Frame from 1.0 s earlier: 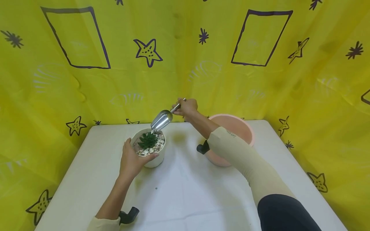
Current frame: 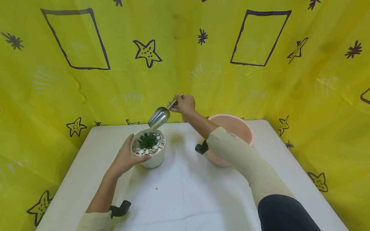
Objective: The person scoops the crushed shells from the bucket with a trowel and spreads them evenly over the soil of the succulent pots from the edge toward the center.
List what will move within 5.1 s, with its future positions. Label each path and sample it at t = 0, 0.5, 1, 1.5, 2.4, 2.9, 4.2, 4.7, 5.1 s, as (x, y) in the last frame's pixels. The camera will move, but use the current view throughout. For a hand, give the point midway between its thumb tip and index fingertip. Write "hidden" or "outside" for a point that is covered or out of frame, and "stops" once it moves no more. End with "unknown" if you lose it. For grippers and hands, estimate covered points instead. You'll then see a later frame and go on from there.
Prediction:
metal scoop trowel: (161, 116) (186, 112) (227, 107) (231, 111) (229, 120) (226, 125) (231, 136) (233, 139) (229, 143)
left hand: (143, 145) (142, 144) (153, 134) (180, 131) (212, 136) (216, 136) stops
right hand: (177, 97) (204, 88) (246, 85) (246, 89) (235, 101) (226, 115) (232, 121) (234, 123) (232, 128)

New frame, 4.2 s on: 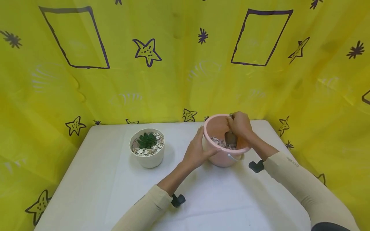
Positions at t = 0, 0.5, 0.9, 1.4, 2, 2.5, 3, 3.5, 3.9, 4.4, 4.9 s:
metal scoop trowel: (231, 137) (233, 140) (229, 143) (224, 143) (221, 140) (221, 139) (221, 137) (222, 134) (222, 132) (223, 128) (226, 127)
right hand: (233, 121) (234, 124) (232, 128) (230, 129) (229, 127) (230, 124) (232, 121) (234, 118) (237, 116) (240, 115) (242, 114)

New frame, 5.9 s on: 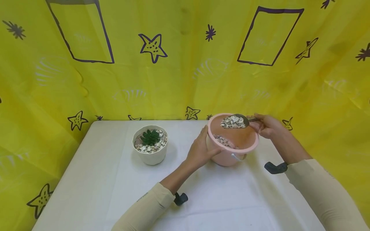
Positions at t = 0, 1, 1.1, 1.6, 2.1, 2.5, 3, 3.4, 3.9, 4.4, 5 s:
metal scoop trowel: (238, 121) (222, 113) (219, 113) (208, 111) (196, 111) (186, 109) (176, 107) (169, 110) (166, 113) (167, 117) (167, 118)
left hand: (219, 136) (209, 142) (208, 143) (197, 142) (168, 138) (154, 139) (149, 141) stops
right hand: (256, 115) (240, 106) (237, 105) (227, 102) (215, 101) (205, 99) (196, 96) (189, 98) (184, 100) stops

